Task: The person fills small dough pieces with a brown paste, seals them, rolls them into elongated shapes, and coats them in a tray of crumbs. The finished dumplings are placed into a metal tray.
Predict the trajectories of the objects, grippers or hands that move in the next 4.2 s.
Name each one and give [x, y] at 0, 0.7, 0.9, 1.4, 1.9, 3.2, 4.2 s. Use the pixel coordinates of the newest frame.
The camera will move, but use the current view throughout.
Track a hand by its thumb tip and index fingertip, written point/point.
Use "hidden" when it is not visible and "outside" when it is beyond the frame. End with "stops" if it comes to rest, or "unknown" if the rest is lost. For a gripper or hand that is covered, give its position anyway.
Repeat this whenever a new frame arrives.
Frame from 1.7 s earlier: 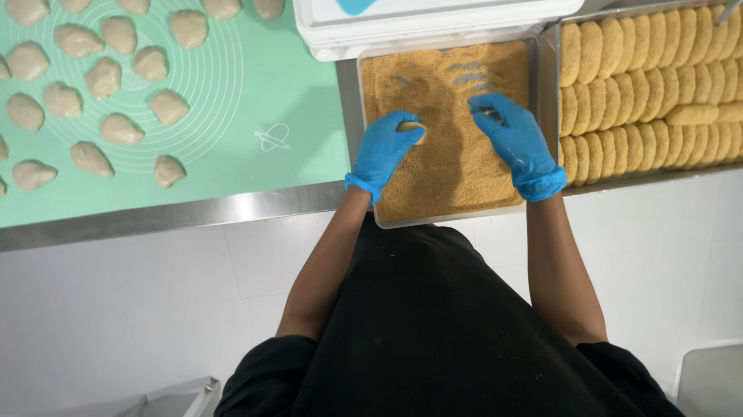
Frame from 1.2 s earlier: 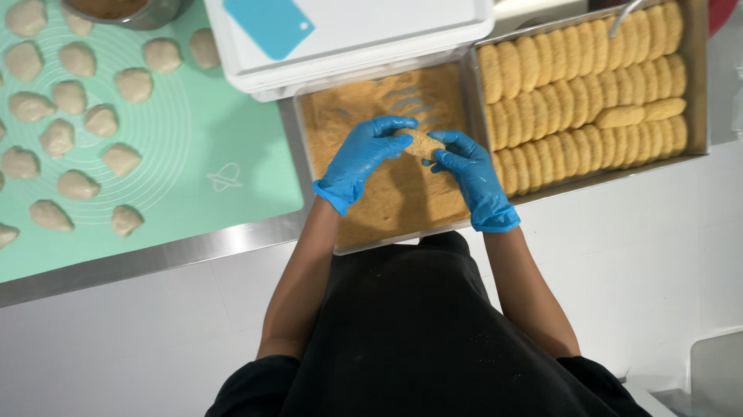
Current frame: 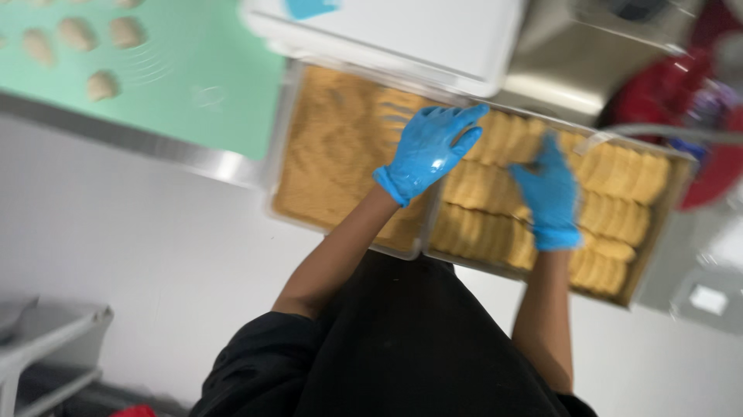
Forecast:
dough piece: [102, 86] [174, 78] [203, 72] hidden hidden [199, 59] hidden
left hand: [472, 133]/[477, 106] [168, 76]/[164, 74] [201, 81]/[199, 72] [133, 69]/[136, 57] [128, 61]/[136, 53] [183, 88]/[193, 81] [136, 78]/[154, 75]
right hand: [518, 163]/[550, 136] [257, 107]/[259, 91] [184, 46]/[186, 27] [187, 51]/[178, 8] [181, 55]/[182, 15] [206, 46]/[196, 21] [193, 40]/outside

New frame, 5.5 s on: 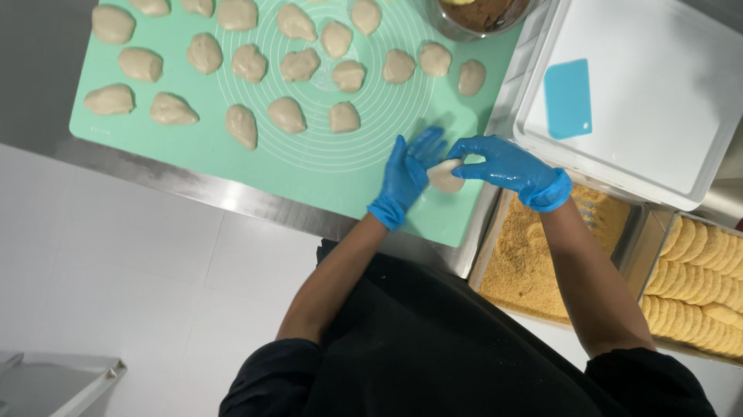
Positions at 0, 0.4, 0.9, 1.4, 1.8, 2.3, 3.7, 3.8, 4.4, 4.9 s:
dough piece: [446, 176] [442, 154] [391, 121] [400, 111] [395, 106] [400, 108] [405, 71] [401, 72] [391, 91] [379, 98]
yellow spatula: outside outside outside outside outside outside [471, 53] [462, 63] [524, 12] [487, 3]
left hand: [399, 134]/[435, 127] [433, 154]/[442, 141] [376, 112]/[390, 107] [387, 106]/[399, 100] [381, 98]/[393, 96] [386, 100]/[394, 96] [381, 71]/[406, 58] [378, 72]/[405, 59] [375, 83]/[389, 76] [357, 95]/[370, 87]
right hand: [457, 173]/[454, 161] [460, 149]/[460, 132] outside outside outside outside [471, 101]/[465, 80] [467, 108]/[460, 86] [534, 41]/[531, 31] [495, 4]/[490, 5]

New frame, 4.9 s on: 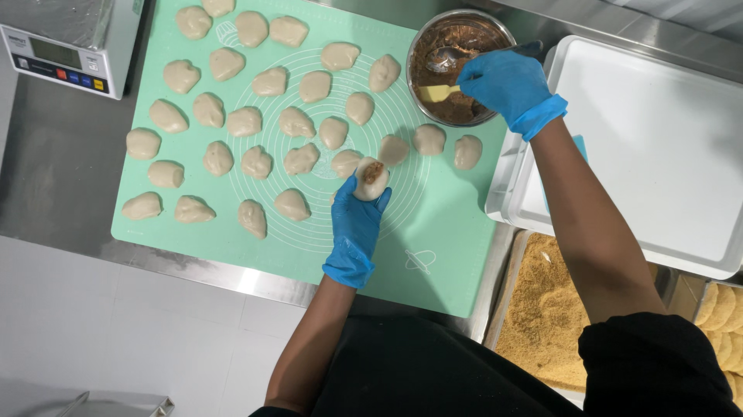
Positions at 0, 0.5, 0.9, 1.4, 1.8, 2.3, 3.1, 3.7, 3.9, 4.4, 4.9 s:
dough piece: [370, 178] [372, 160] [375, 166] [396, 182] [406, 197] [399, 180] [399, 186] [410, 211] [413, 229] [411, 226] [410, 218]
yellow spatula: [457, 88] [437, 120] [449, 160] [477, 85] stops
left hand: [349, 180]/[362, 168] [333, 166]/[373, 147] [331, 165]/[375, 148] [372, 178]/[397, 164] [379, 191]/[408, 175] [377, 178]/[394, 158] [387, 187]/[390, 160] [403, 223]/[410, 205] [407, 240]/[408, 217] [401, 233]/[395, 223] [401, 230]/[400, 213]
right hand: [468, 86]/[465, 86] [468, 142]/[456, 123] [474, 166]/[459, 154] [407, 177]/[397, 130] [432, 183]/[419, 176] [421, 206]/[404, 174] [431, 203]/[422, 181] [414, 226]/[416, 205] [422, 234]/[418, 217] [423, 230]/[425, 222] [422, 226]/[416, 204]

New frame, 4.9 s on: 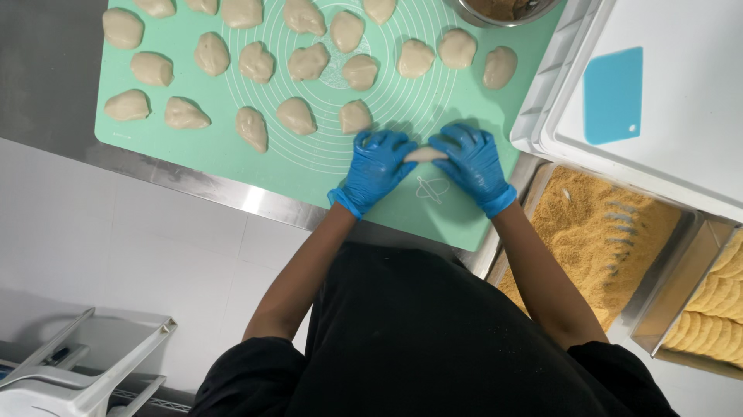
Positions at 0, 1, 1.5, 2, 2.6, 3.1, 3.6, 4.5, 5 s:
dough piece: [425, 154] [433, 124] [445, 162] [442, 184] [441, 162] [442, 185] [463, 201] [456, 191] [454, 187]
left hand: [413, 168]/[414, 147] [427, 126]/[433, 108] [450, 169]/[456, 158] [452, 197]/[459, 179] [416, 150]/[437, 122] [422, 167]/[451, 160] [467, 206]/[477, 179] [466, 209]/[473, 186] [450, 212]/[464, 166]
right hand: [436, 165]/[433, 139] [448, 127]/[445, 108] [467, 161]/[470, 151] [459, 189]/[460, 140] [423, 171]/[439, 149] [456, 205]/[460, 176] [490, 211]/[492, 190] [525, 225]/[530, 204] [502, 229]/[520, 203]

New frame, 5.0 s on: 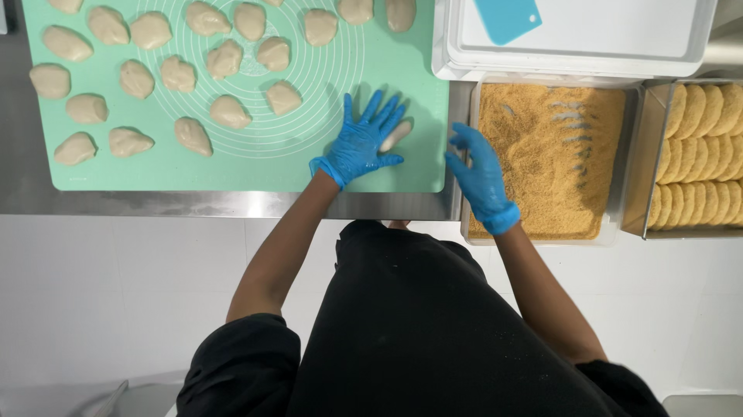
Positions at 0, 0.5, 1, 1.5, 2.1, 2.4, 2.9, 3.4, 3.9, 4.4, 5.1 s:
dough piece: [395, 136] [448, 148] [563, 191] [570, 156] [565, 145] [563, 149] [559, 154] [578, 176] outside outside hidden
left hand: [399, 161]/[398, 111] [431, 157]/[432, 137] [541, 187]/[551, 177] [551, 160]/[569, 142] [553, 139]/[566, 113] [541, 151]/[545, 114] [539, 170]/[538, 137] [562, 169]/[556, 153] outside outside [458, 116]/[440, 100]
right hand: [447, 158]/[455, 126] [455, 163]/[457, 140] [569, 202]/[583, 192] [571, 167]/[587, 146] [587, 131]/[591, 109] [590, 162]/[578, 140] [555, 165]/[560, 141] [583, 177]/[576, 160] outside outside outside

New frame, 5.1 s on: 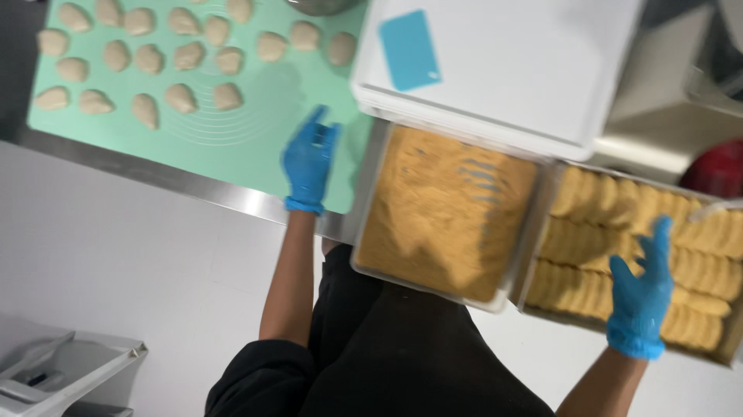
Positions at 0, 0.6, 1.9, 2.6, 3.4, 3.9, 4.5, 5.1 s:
dough piece: [228, 96] [279, 123] [266, 119] [222, 96] [187, 95] [189, 72] [195, 44] [175, 2]
yellow spatula: outside outside outside outside outside outside outside [236, 19]
left hand: [334, 130]/[322, 114] [275, 116]/[271, 106] [230, 119]/[236, 110] [222, 103]/[238, 91] [173, 85]/[187, 76] [174, 65]/[190, 55] [173, 40]/[196, 29] outside
right hand: [617, 265]/[659, 231] [307, 114]/[308, 105] [270, 120]/[276, 107] [206, 88]/[209, 76] outside outside outside [240, 26]/[224, 9]

